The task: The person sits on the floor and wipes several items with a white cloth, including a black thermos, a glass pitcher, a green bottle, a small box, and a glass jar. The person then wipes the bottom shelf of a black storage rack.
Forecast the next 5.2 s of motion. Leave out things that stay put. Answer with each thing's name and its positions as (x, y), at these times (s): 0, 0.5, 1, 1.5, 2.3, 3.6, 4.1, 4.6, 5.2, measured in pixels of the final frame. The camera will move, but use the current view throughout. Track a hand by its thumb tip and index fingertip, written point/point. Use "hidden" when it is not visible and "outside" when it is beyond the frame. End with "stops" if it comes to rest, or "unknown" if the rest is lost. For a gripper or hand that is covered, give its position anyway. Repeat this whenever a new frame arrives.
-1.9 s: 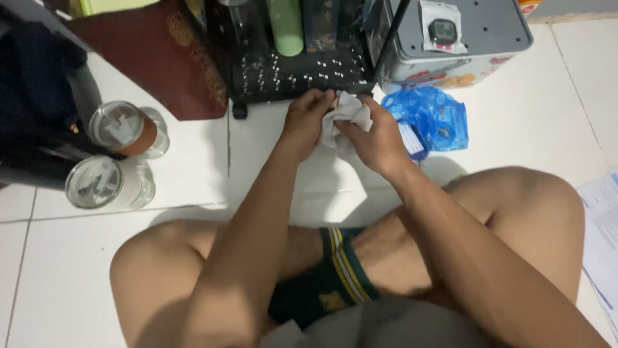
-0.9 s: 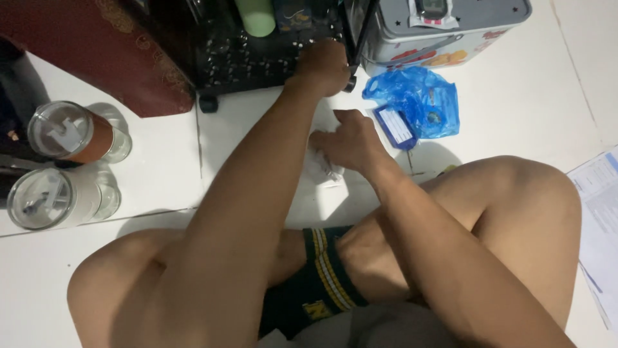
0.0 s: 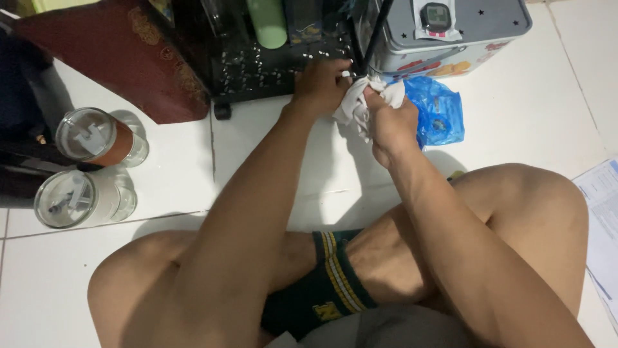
white cloth: (365, 102) (371, 102) (358, 97) (341, 113) (330, 122) (330, 149) (318, 142) (323, 153) (327, 167)
glass pitcher with white lid: (226, 19) (226, 19) (226, 19) (226, 19) (226, 19) (226, 19) outside (218, 22) (210, 73)
small white and beige trinket: (346, 74) (350, 68) (339, 52) (350, 62) (351, 63) stops
left hand: (349, 78)/(352, 65) (362, 79)/(356, 83) (352, 65)/(348, 76) (359, 62)/(344, 61) (350, 62)/(360, 58) (257, 37)/(193, 3) (224, 13)/(213, 4) (238, 28)/(184, 12) (233, 77)/(160, 68)
right hand: (366, 89)/(372, 84) (364, 96)/(367, 90) (359, 87)/(363, 82) (327, 120)/(327, 117) (326, 125)/(327, 119) (329, 147)/(332, 143) (318, 141)/(318, 136) (323, 150)/(327, 151) (326, 160)/(336, 154)

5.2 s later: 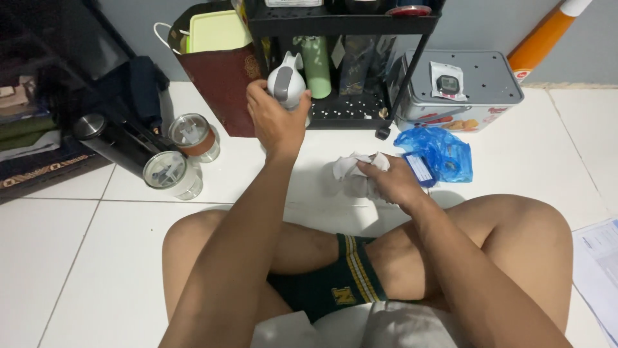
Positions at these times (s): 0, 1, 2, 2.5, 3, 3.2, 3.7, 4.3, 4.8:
white cloth: (358, 171) (315, 162) (314, 185) (332, 161) (334, 171) (330, 168) (321, 139) (304, 143) (307, 145)
glass pitcher with white lid: (289, 95) (324, 187) (296, 184) (323, 195) (334, 181) (328, 179) (313, 170) stops
left hand: (306, 96)/(266, 84) (314, 151)/(296, 157) (257, 152)/(295, 154) (278, 149)/(312, 160) (327, 159)/(335, 163) (322, 158)/(329, 162) (309, 159)/(315, 163) stops
right hand: (359, 163)/(365, 164) (312, 183)/(323, 157) (311, 207)/(320, 184) (329, 142)/(345, 160) (322, 143)/(325, 162) (333, 137)/(331, 157) (307, 173)/(313, 149) (312, 178)/(304, 144) (315, 184)/(304, 145)

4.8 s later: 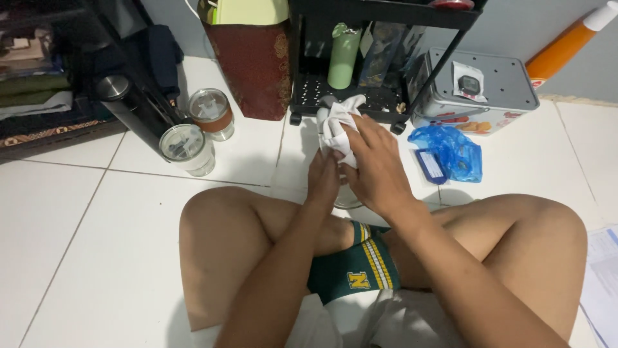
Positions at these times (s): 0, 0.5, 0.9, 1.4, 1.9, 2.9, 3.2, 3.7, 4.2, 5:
white cloth: (340, 129) (375, 147) (348, 145) (375, 136) (353, 142) (355, 139) (383, 149) (357, 148) (346, 169) (377, 157)
glass pitcher with white lid: (339, 159) (324, 147) (351, 166) (364, 183) (350, 173) (352, 168) (343, 154) (346, 163) (315, 147) (337, 156)
left hand: (337, 145)/(342, 147) (302, 126)/(311, 134) (335, 139)/(348, 148) (366, 156)/(374, 164) (346, 142)/(351, 151) (344, 129)/(347, 138) (322, 127)/(347, 135) (337, 129)/(334, 141) (301, 137)/(319, 147) (327, 132)/(327, 142)
right hand: (343, 169)/(338, 128) (381, 163)/(380, 150) (360, 119)/(362, 121) (366, 113)/(362, 122) (354, 151)/(368, 125) (365, 139)/(370, 150) (404, 140)/(399, 152) (340, 169)/(356, 133) (345, 206)/(346, 163) (362, 162)/(371, 174)

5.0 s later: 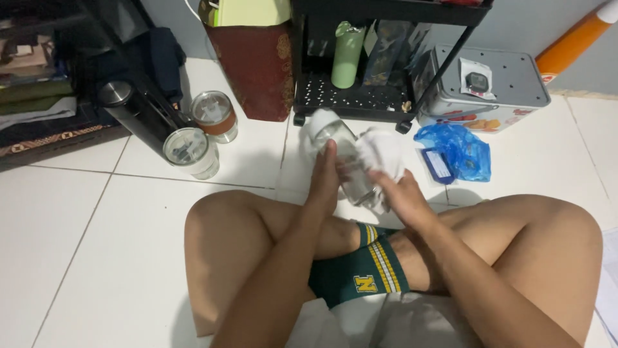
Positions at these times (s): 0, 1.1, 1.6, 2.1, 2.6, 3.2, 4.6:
white cloth: (381, 159) (392, 172) (404, 159) (412, 155) (415, 151) (399, 163) (386, 140)
glass pitcher with white lid: (341, 159) (370, 174) (381, 172) (377, 165) (374, 164) (362, 164) (351, 157)
left hand: (331, 134)/(330, 144) (362, 155)/(355, 154) (378, 174)/(363, 157) (391, 184)/(363, 149) (386, 174)/(358, 150) (374, 164)/(360, 153) (369, 135)/(335, 146)
right hand: (366, 165)/(375, 177) (373, 144)/(372, 153) (403, 135)/(383, 151) (404, 144)/(408, 154) (409, 125)/(407, 148) (403, 137)/(383, 147) (375, 159)/(380, 152)

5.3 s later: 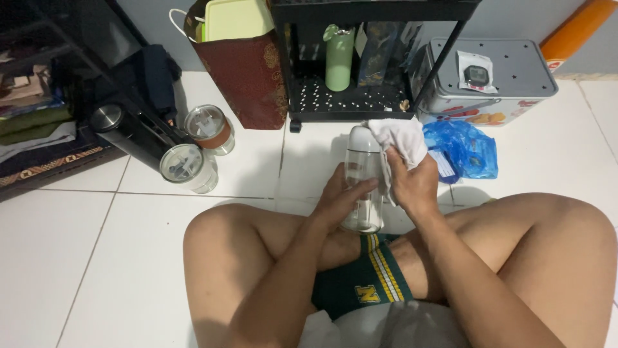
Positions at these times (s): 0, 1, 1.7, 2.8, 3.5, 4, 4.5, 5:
white cloth: (401, 145) (388, 149) (375, 154) (373, 164) (366, 174) (377, 167) (367, 177) (376, 182)
glass pitcher with white lid: (364, 180) (341, 168) (335, 163) (355, 175) (334, 156) (362, 178) (330, 161) (320, 160)
left hand: (381, 177)/(364, 169) (353, 138)/(326, 154) (343, 140)/(333, 151) (343, 154)/(351, 159) (299, 142)/(332, 146) (349, 161)/(359, 161) (339, 154)/(311, 149) (327, 157)/(305, 149)
right hand: (390, 153)/(398, 146) (375, 157)/(384, 147) (363, 168)/(372, 153) (343, 168)/(360, 196) (330, 169)/(358, 175) (351, 177)/(369, 168) (343, 167)/(364, 176) (362, 166)/(371, 178)

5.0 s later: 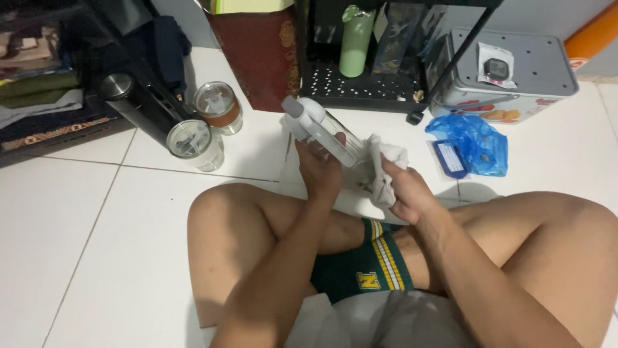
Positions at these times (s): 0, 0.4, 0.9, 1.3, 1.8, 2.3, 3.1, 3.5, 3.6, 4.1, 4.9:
white cloth: (383, 169) (384, 177) (375, 159) (381, 153) (367, 166) (365, 181) (357, 168) (361, 170) (342, 165) (193, 174) (170, 181)
glass pitcher with white lid: (329, 143) (343, 154) (336, 136) (369, 159) (347, 145) (332, 133) (334, 142) (323, 130) (300, 123) (103, 186) (113, 174)
left hand: (337, 140)/(314, 131) (343, 144)/(333, 138) (322, 130)/(334, 135) (362, 140)/(370, 151) (349, 133)/(349, 141) (337, 134)/(326, 130) (327, 134)/(337, 143) (337, 140)/(315, 129) (323, 144)/(295, 128) (143, 191)/(100, 178) (142, 172)/(101, 173)
right hand: (371, 152)/(378, 166) (381, 141)/(352, 167) (352, 163)/(364, 161) (356, 171)/(386, 138) (344, 159)/(362, 169) (342, 163)/(356, 166) (335, 193)/(361, 156) (329, 198)/(347, 163) (316, 195)/(328, 161) (195, 197)/(203, 180) (166, 199)/(199, 190)

